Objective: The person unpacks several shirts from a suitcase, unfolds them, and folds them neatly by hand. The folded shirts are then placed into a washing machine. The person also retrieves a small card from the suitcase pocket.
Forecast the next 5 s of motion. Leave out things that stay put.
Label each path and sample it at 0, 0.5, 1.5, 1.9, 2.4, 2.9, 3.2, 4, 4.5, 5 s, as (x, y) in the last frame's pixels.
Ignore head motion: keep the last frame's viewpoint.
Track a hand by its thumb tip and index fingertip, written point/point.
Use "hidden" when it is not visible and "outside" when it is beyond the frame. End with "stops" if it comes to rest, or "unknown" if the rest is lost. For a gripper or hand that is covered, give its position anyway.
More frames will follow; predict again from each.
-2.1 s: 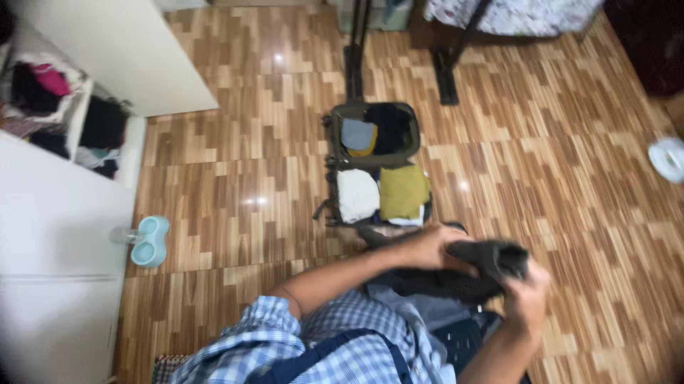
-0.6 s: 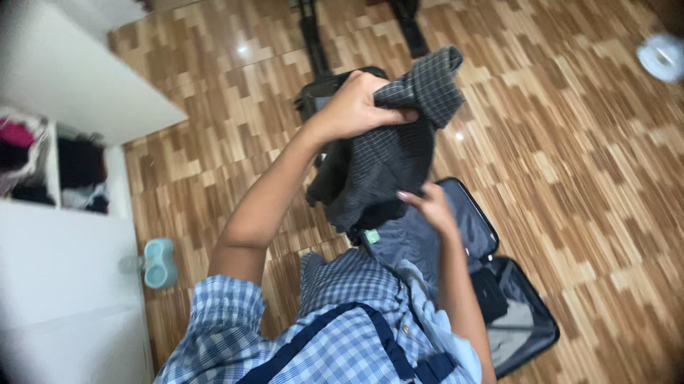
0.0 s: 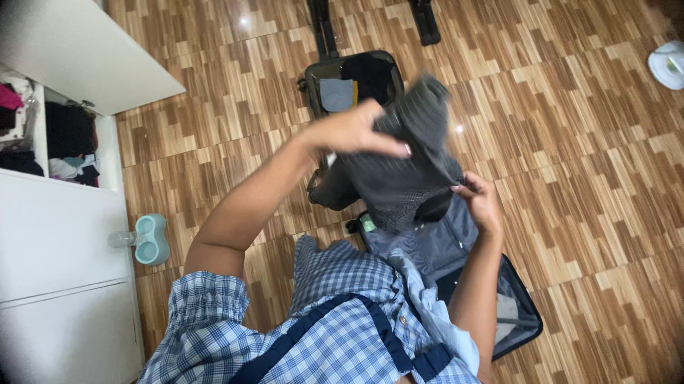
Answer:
dark gray checked shirt: (395, 165) (378, 150) (366, 231) (390, 220) (442, 252) (439, 301) (473, 274) (385, 229) (371, 299) (282, 382)
light blue shirt: (440, 320) (439, 349) (445, 346) (438, 337) (421, 362) outside (447, 371) (511, 321) (404, 207) (280, 359)
left hand: (402, 154)/(411, 141) (385, 65)/(403, 80) (353, 222)/(362, 207) (394, 202)/(396, 190) (446, 243)/(454, 223) (463, 300)/(481, 289) (478, 291)/(495, 286) (418, 250)/(424, 240) (382, 328)/(379, 314) (339, 376)/(341, 360)
right hand: (454, 186)/(452, 171) (390, 208)/(381, 198) (394, 216)/(387, 212) (428, 206)/(422, 203) (501, 265)/(495, 262) (462, 318)/(467, 309) outside/(466, 357) (553, 334)/(548, 311) (449, 261)/(429, 225) (332, 366)/(296, 351)

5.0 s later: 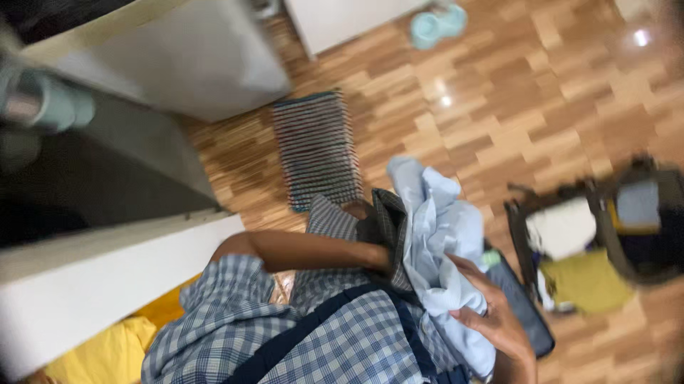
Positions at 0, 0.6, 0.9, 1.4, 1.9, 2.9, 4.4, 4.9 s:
dark gray checked shirt: (387, 240) (285, 223) (280, 198) outside outside hidden hidden hidden
light blue shirt: (440, 256) (317, 216) (291, 170) (156, 90) outside hidden hidden hidden
dark navy button-up shirt: (403, 382) (403, 382) (403, 382) (403, 382) (403, 382) (403, 382) (403, 382) outside
left hand: (412, 305)/(409, 296) (285, 251)/(297, 196) (278, 203)/(274, 182) outside outside (321, 211)/(338, 206) (403, 318)/(417, 316) (422, 331)/(434, 331)
right hand: (453, 318)/(447, 270) (335, 242)/(321, 218) (295, 146)/(292, 145) (306, 85)/(299, 91) (317, 78)/(313, 82) (305, 257)/(307, 256) (397, 381)/(399, 380) outside/(401, 373)

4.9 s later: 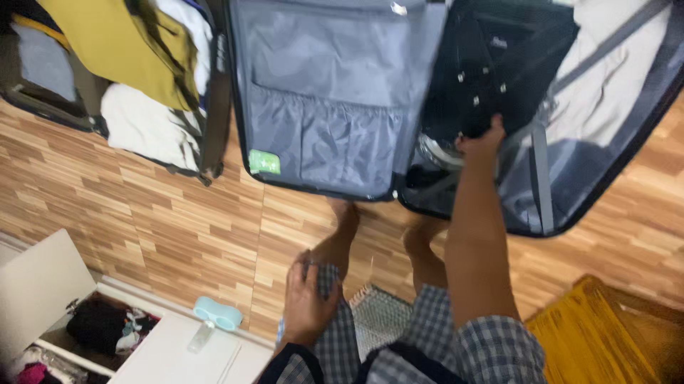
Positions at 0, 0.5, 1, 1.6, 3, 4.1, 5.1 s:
dark navy button-up shirt: (494, 73) (496, 83) (507, 92) (430, 300) (399, 309) (413, 364) (434, 286)
left hand: (335, 282)/(316, 262) (339, 284)/(320, 258) (341, 294)/(324, 273) outside unknown
right hand: (497, 114)/(480, 118) (507, 122)/(482, 127) (506, 136)/(500, 119) outside unknown

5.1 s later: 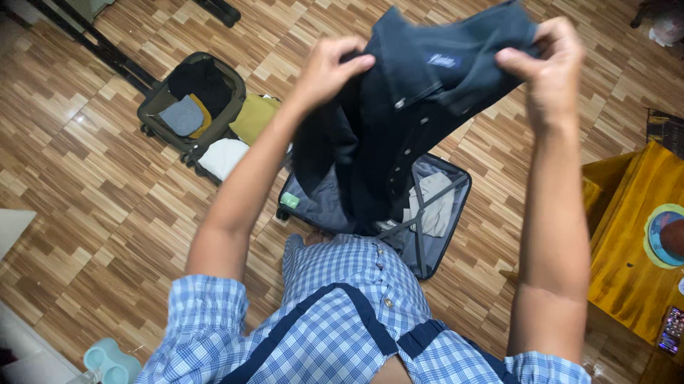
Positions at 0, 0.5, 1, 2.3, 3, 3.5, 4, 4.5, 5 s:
dark navy button-up shirt: (395, 123) (422, 76) (412, 99) (366, 120) (362, 89) (379, 97) (386, 91) (381, 122) (377, 106)
left hand: (369, 62)/(363, 55) (403, 49)/(387, 45) (378, 15)/outside (328, 96)/(321, 24) outside (261, 16)/(265, 8) (264, 19)/(260, 14) (283, 55)/(285, 48) (269, 17)/(265, 3)
right hand: (501, 52)/(530, 39) (522, 36)/outside (500, 26)/(545, 3) (439, 41)/(437, 33) (473, 43)/(479, 18) (511, 16)/(519, 18) (525, 26)/(534, 14) (504, 65)/(506, 54) (510, 57)/(515, 41)

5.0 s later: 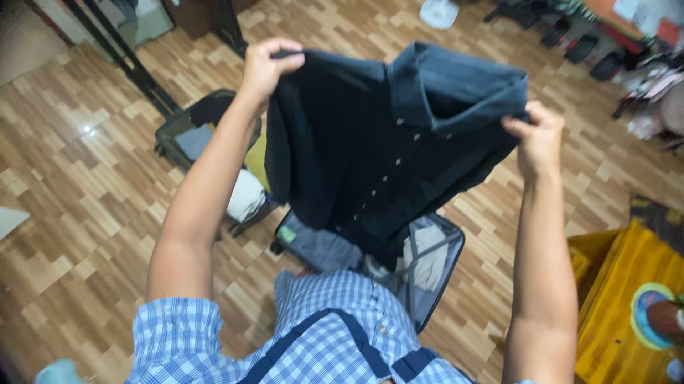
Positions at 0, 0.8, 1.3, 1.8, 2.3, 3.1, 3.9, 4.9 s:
dark navy button-up shirt: (385, 149) (403, 159) (392, 170) (380, 197) (374, 202) (390, 176) (377, 214) (390, 232)
left hand: (301, 64)/(299, 52) (368, 121)/(369, 110) (368, 106)/(377, 102) (349, 138)/(356, 142) (351, 141)/(354, 134) (357, 137)/(349, 125) (413, 175)/(415, 161) (393, 220)/(399, 189)
right hand: (503, 123)/(507, 111) (472, 121)/(473, 112) (473, 155)/(475, 136) (449, 183)/(446, 162) (440, 185)/(436, 170) (459, 170)/(462, 163) (415, 205)/(412, 204) (424, 209)/(425, 199)

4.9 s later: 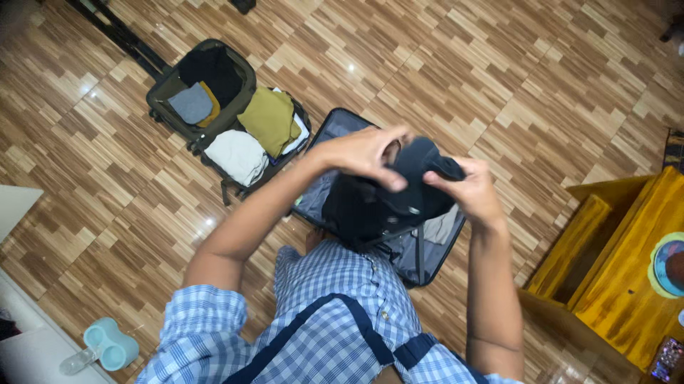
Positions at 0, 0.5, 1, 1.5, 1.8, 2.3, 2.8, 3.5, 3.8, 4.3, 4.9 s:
dark navy button-up shirt: (390, 197) (440, 185) (391, 182) (390, 184) (394, 172) (370, 184) (416, 168) (453, 161) (443, 179) (465, 195) (460, 212)
left hand: (393, 184)/(400, 148) (380, 203)/(386, 195) (359, 167)/(359, 169) (365, 152)/(363, 146) (360, 140)/(359, 134) (384, 165)/(387, 153) (368, 173)/(367, 152) (371, 167)/(369, 160) (355, 173)/(353, 164) (356, 234)/(365, 219) (322, 184)/(327, 183)
right hand: (426, 172)/(428, 159) (495, 148)/(486, 141) (471, 172)/(469, 169) (441, 164)/(444, 160) (446, 156)/(445, 155) (393, 190)/(410, 164) (455, 130)/(461, 117) (525, 129)/(537, 108) (540, 147)/(545, 125) (563, 142)/(576, 125) (584, 214)/(577, 195)

